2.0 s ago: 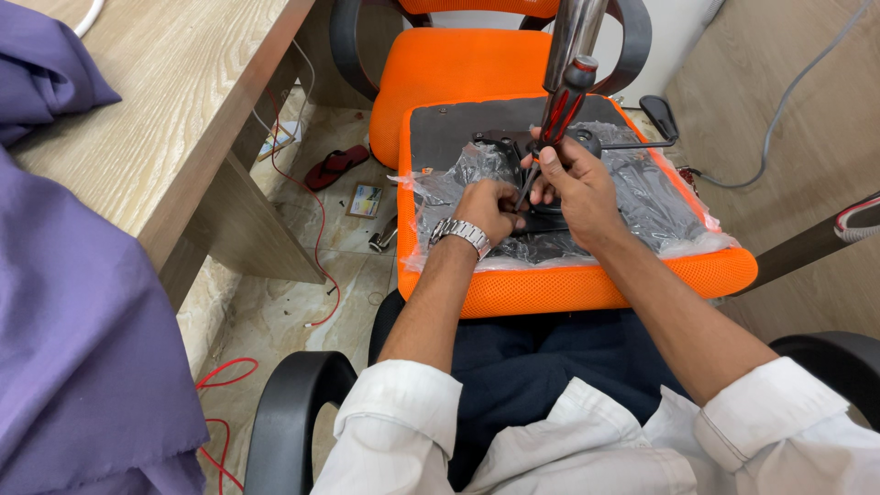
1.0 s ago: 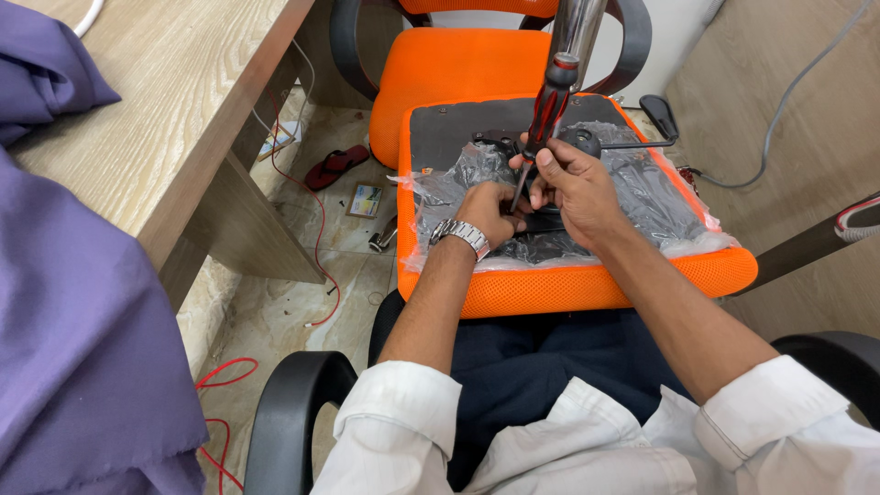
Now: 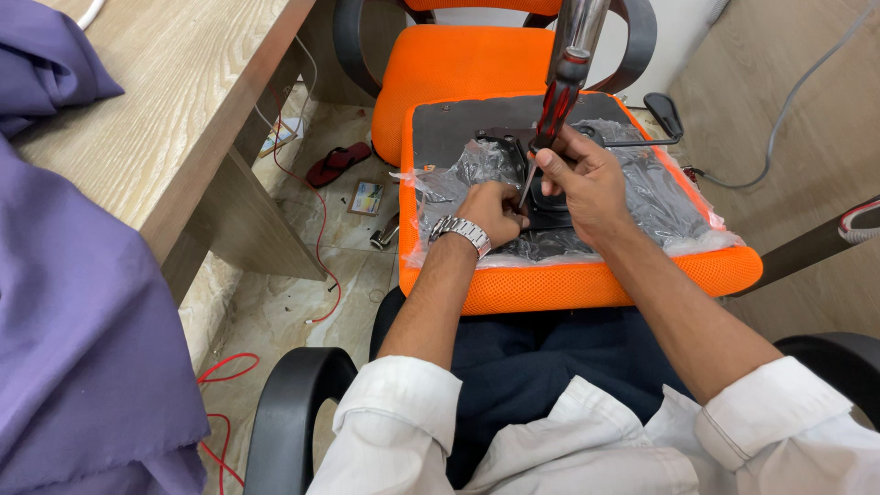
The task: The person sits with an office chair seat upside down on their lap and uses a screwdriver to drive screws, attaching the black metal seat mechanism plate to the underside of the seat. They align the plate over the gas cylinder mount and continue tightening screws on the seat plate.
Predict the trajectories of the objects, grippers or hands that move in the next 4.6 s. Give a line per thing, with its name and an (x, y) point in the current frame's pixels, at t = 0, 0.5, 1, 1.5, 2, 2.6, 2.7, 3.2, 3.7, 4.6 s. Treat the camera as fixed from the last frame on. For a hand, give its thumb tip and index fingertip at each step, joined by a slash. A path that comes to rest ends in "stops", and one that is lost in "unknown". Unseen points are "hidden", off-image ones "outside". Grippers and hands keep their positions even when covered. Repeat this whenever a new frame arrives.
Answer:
right hand: (542, 156)/(542, 123) (539, 158)/(535, 140) (553, 151)/(537, 134) (542, 156)/(539, 131) (537, 160)/(539, 132) (540, 156)/(540, 130) (535, 159)/(535, 136) (535, 163)/(549, 142) (534, 161)/(538, 141) (549, 147)/(538, 135)

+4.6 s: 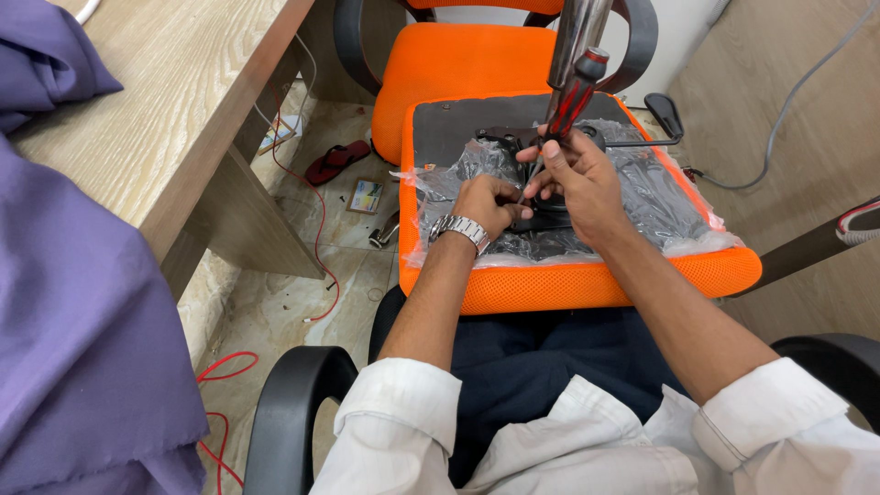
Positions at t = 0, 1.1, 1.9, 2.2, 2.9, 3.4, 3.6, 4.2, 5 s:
red and black screwdriver: (564, 117) (557, 116) (558, 122) (560, 118) (569, 125) (563, 122) (547, 113) stops
left hand: (529, 214)/(522, 199) (516, 215)/(529, 198) (520, 221)/(523, 203) (512, 215)/(527, 200) (525, 199)/(525, 187) (531, 191)/(528, 190) (527, 191)/(525, 189) (517, 194)/(530, 188) (520, 188)/(528, 191)
right hand: (550, 145)/(539, 133) (549, 147)/(539, 136) (536, 156)/(545, 137) (546, 149)/(539, 134) (535, 154)/(542, 141) (532, 153)/(547, 135) (543, 145)/(545, 138) (534, 158)/(528, 141) (541, 147)/(527, 137)

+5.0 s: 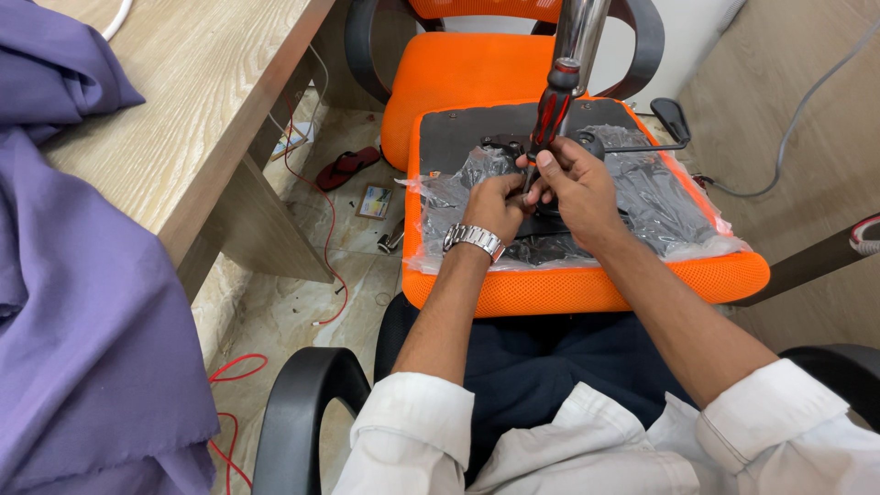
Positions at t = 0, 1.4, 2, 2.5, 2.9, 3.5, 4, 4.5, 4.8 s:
right hand: (544, 155)/(531, 145) (540, 157)/(530, 151) (527, 164)/(527, 157) (527, 169)/(531, 158) (544, 154)/(538, 156) (526, 170)/(537, 155) (541, 161)/(543, 150) (541, 162)/(534, 148) (529, 169)/(528, 156)

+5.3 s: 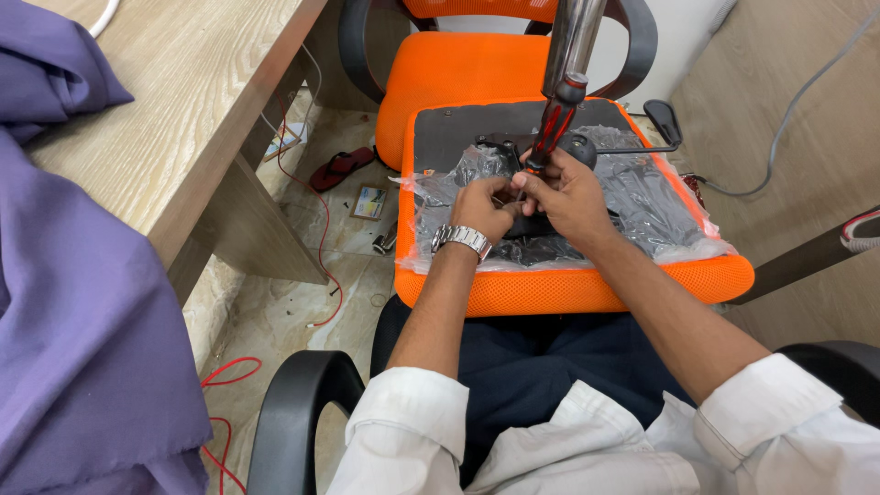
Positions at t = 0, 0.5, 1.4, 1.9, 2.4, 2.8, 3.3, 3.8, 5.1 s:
red and black screwdriver: (547, 138) (529, 126) (531, 124) (526, 122) (532, 124) (533, 125) (515, 104) (524, 69) (516, 84)
orange chair seat with mechanism and chrome base: (561, 203) (561, 203) (561, 203) (561, 203) (561, 203) (553, 203) (553, 198) (558, 185) (542, 193)
left hand: (522, 205)/(517, 197) (515, 202)/(519, 196) (516, 203)/(519, 197) (516, 202)/(517, 199) (520, 207)/(518, 199) (519, 207)/(519, 201) (513, 190)/(513, 190) (509, 161)/(512, 164) (498, 176)/(499, 176)
right hand: (517, 179)/(521, 161) (538, 176)/(529, 164) (549, 231)/(533, 222) (544, 221)/(562, 216) (534, 224)/(531, 212) (527, 240)/(534, 225) (573, 224)/(584, 201) (585, 205)/(583, 178) (524, 212)/(526, 203)

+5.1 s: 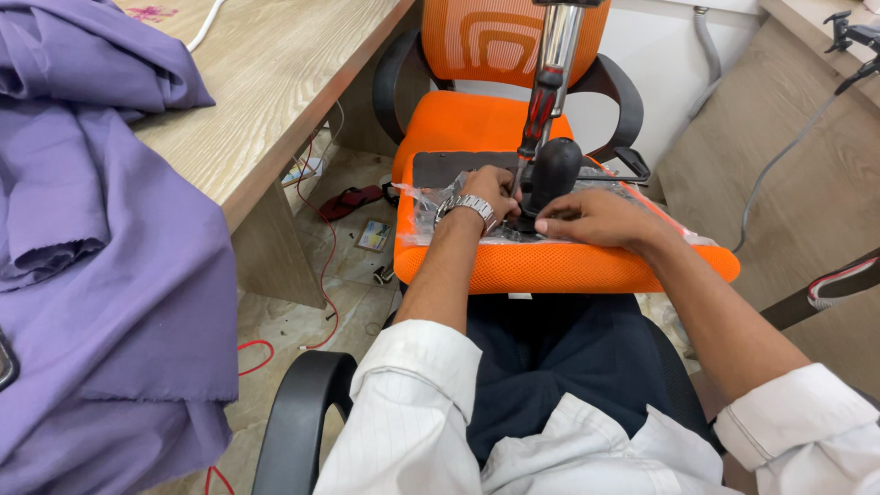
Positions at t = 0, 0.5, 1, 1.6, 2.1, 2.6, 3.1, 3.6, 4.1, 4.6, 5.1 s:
red and black screwdriver: (536, 127) (546, 130) (550, 145) (559, 152) (554, 154) (545, 158) (565, 159) (562, 162) (561, 161) (556, 157) (562, 161)
left hand: (515, 202)/(516, 202) (523, 211)/(525, 205) (529, 215)/(530, 213) (542, 229)/(532, 220) (536, 230)/(529, 219) (533, 228)/(528, 219) (533, 231)/(527, 225) (532, 234)/(528, 224) (528, 234)/(528, 222) (532, 224)/(530, 214) (527, 222)/(529, 223)
right hand: (539, 229)/(540, 225) (559, 242)/(562, 232) (554, 236)/(548, 229) (535, 193)/(546, 182) (533, 193)/(547, 177) (532, 199)/(541, 176) (541, 200)/(552, 188) (535, 202)/(544, 185) stops

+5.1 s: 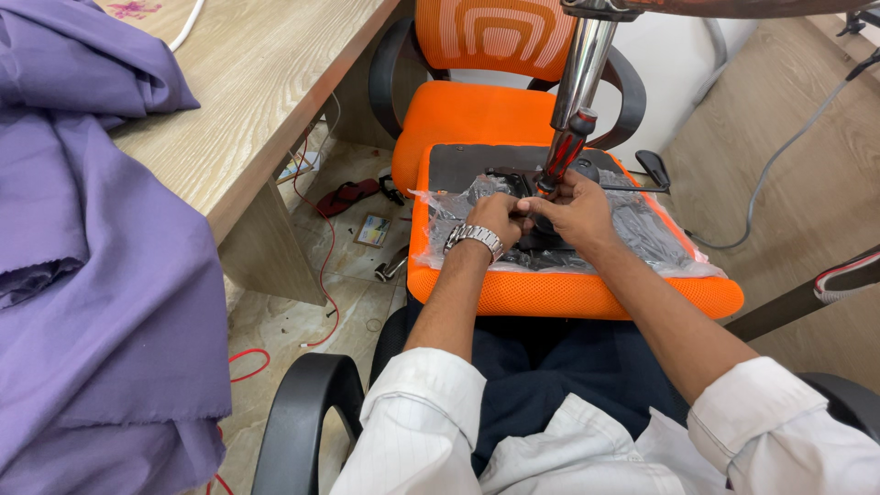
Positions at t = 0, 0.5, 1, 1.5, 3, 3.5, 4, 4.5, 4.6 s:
red and black screwdriver: (560, 159) (557, 160) (554, 161) (556, 163) (542, 159) (547, 161) (546, 163) stops
right hand: (525, 203)/(537, 183) (526, 198)/(536, 182) (528, 199)/(534, 179) (528, 200)/(535, 182) (542, 190)/(536, 174) (545, 185)/(533, 178) (533, 189)/(526, 179) (533, 192)/(536, 180) (530, 196)/(537, 180)

